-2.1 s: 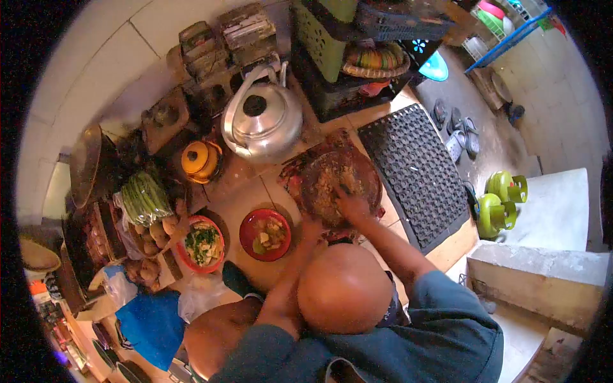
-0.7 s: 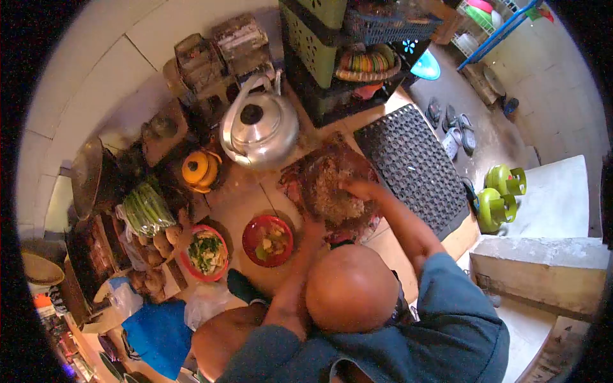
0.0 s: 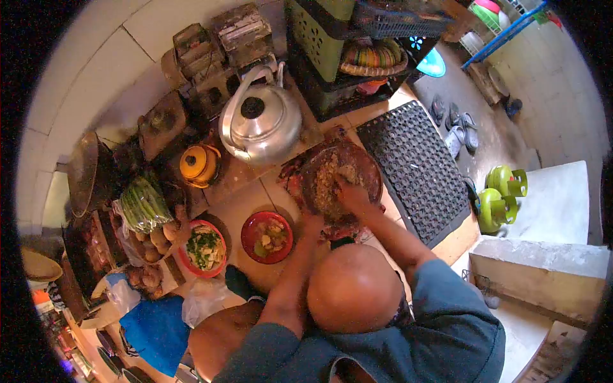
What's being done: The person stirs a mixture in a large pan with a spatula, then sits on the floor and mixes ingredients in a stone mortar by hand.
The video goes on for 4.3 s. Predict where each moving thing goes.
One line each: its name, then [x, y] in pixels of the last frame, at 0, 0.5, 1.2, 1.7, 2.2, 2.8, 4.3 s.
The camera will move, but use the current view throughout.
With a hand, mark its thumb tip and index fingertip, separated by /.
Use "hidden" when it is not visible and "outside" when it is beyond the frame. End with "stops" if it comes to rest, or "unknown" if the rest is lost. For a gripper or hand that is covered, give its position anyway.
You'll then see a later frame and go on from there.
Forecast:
dark stone pestle: [340, 187] [348, 179] [344, 195] [339, 174] [351, 168] [332, 210] [341, 185]
right hand: [339, 194]/[337, 179] [343, 185]/[341, 175] [335, 200]/[336, 184] [337, 180]/[333, 169] [341, 173]/[335, 159] [331, 200]/[329, 180] [338, 184]/[339, 171]

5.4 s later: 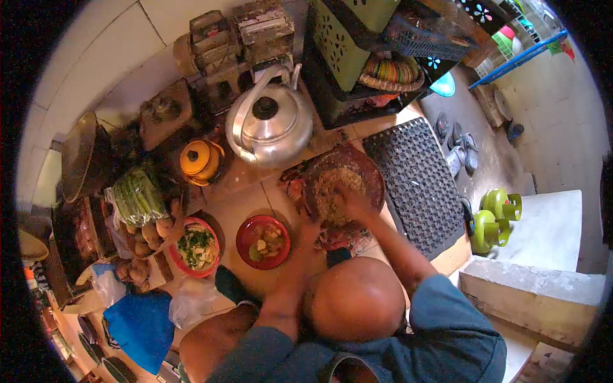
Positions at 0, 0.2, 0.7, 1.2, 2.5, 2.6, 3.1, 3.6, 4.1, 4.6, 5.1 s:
dark stone pestle: [340, 195] [341, 186] [337, 189] [344, 171] [349, 193] [344, 221] [345, 205] [344, 196] [343, 197] [341, 186] [352, 183]
right hand: [335, 195]/[337, 174] [339, 191]/[340, 176] [335, 196]/[334, 179] [336, 177]/[337, 167] [342, 199]/[339, 184] [341, 213]/[338, 196] [338, 206]/[338, 190] [336, 206]/[337, 189] [340, 197]/[342, 184] [339, 191]/[339, 176] [346, 182]/[345, 174]

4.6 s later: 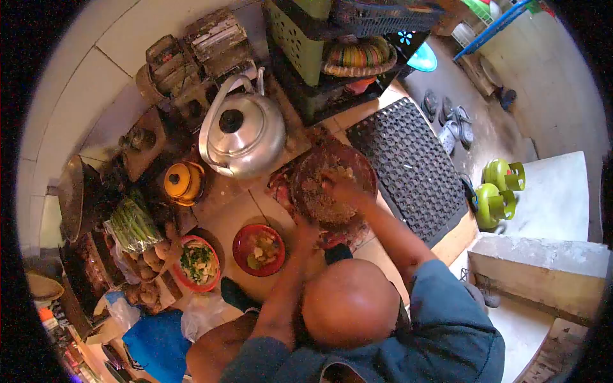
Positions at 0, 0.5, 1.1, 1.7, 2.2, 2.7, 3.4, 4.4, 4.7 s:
dark stone pestle: [328, 182] [339, 177] [324, 211] [326, 195] [329, 185] [340, 179] [334, 220] hidden hidden
left hand: [317, 220]/[300, 212] [317, 218]/[301, 209] [318, 218]/[301, 210] [317, 218]/[298, 208] [319, 220]/[300, 209] [320, 218]/[305, 207] [324, 221]/[315, 212] [320, 182]/[315, 177] [364, 142]/[354, 124]
right hand: [325, 188]/[324, 172] [332, 178]/[331, 169] [322, 204]/[319, 186] [323, 196]/[325, 178] [328, 189]/[328, 178] [336, 182]/[340, 175] [335, 223]/[335, 207] [415, 205]/[420, 175] [331, 197]/[333, 176]

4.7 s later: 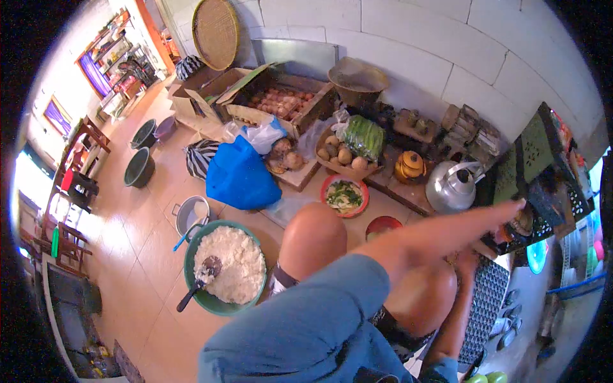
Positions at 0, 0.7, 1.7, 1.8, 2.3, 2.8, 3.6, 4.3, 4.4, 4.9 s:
dark stone pestle: hidden [444, 274] [450, 269] [449, 267] [446, 254] [453, 259] [453, 255] [445, 254] [455, 254] [451, 244]
left hand: [525, 204]/[517, 210] [434, 213]/[443, 201] [406, 255]/[407, 251] [416, 259]/[416, 251] [425, 260]/[423, 257] [419, 264]/[418, 259] [421, 262]/[418, 255] [420, 267]/[423, 253] [419, 267]/[422, 254] [423, 263]/[425, 254]
right hand: [466, 246]/[473, 242] [456, 275]/[453, 273] [444, 277]/[455, 269] [443, 272]/[453, 263] [443, 252]/[451, 246] [449, 258]/[457, 251] [446, 249]/[449, 247] [443, 253]/[449, 248] [450, 250]/[453, 245] [445, 243]/[453, 240]

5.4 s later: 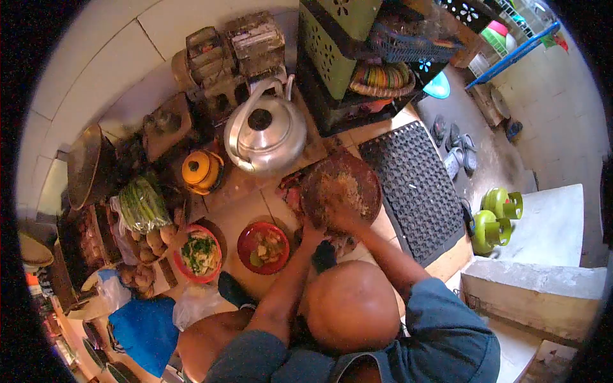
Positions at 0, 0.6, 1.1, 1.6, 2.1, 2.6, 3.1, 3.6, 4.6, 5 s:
dark stone pestle: [331, 211] [337, 200] [346, 194] [350, 183] [356, 182] [351, 219] [345, 213] [347, 208] [343, 200] [334, 203]
left hand: [325, 224]/[312, 208] [328, 221]/[308, 206] [329, 227]/[322, 209] [330, 226]/[321, 211] [330, 232]/[320, 211] [318, 217]/[319, 213] [321, 220]/[308, 217] [324, 223]/[308, 212] [324, 234]/[319, 219] [326, 236]/[320, 225]
right hand: [328, 202]/[330, 188] [331, 199]/[332, 181] [341, 192]/[339, 178] [340, 183]/[342, 170] [351, 186]/[352, 176] [346, 215]/[342, 199] [346, 192]/[346, 180] [337, 208]/[341, 193] [341, 201]/[344, 190] [333, 205]/[331, 191]

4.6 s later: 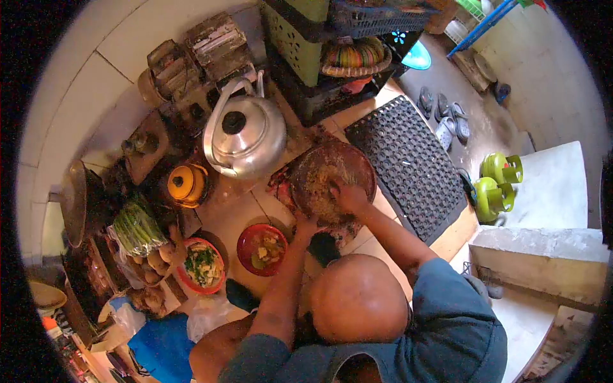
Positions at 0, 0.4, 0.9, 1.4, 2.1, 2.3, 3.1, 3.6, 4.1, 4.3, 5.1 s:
dark stone pestle: [335, 189] [326, 193] [328, 184] [336, 177] [330, 204] [331, 184] [320, 191] [331, 179] [337, 170] [307, 194] [327, 166]
left hand: [322, 226]/[315, 211] [325, 227]/[318, 217] [318, 217]/[308, 206] [317, 214]/[304, 201] [318, 214]/[303, 201] [317, 216]/[302, 207] [320, 217]/[305, 205] [320, 217]/[304, 206] [322, 219]/[304, 204] [321, 216]/[303, 202] [318, 221]/[303, 204]
right hand: [333, 190]/[335, 179] [325, 195]/[322, 181] [325, 190]/[327, 175] [329, 177]/[328, 169] [325, 202]/[322, 184] [331, 188]/[330, 171] [321, 198]/[319, 179] [325, 179]/[327, 165] [325, 169]/[326, 163] [310, 189]/[313, 171] [324, 173]/[326, 162]

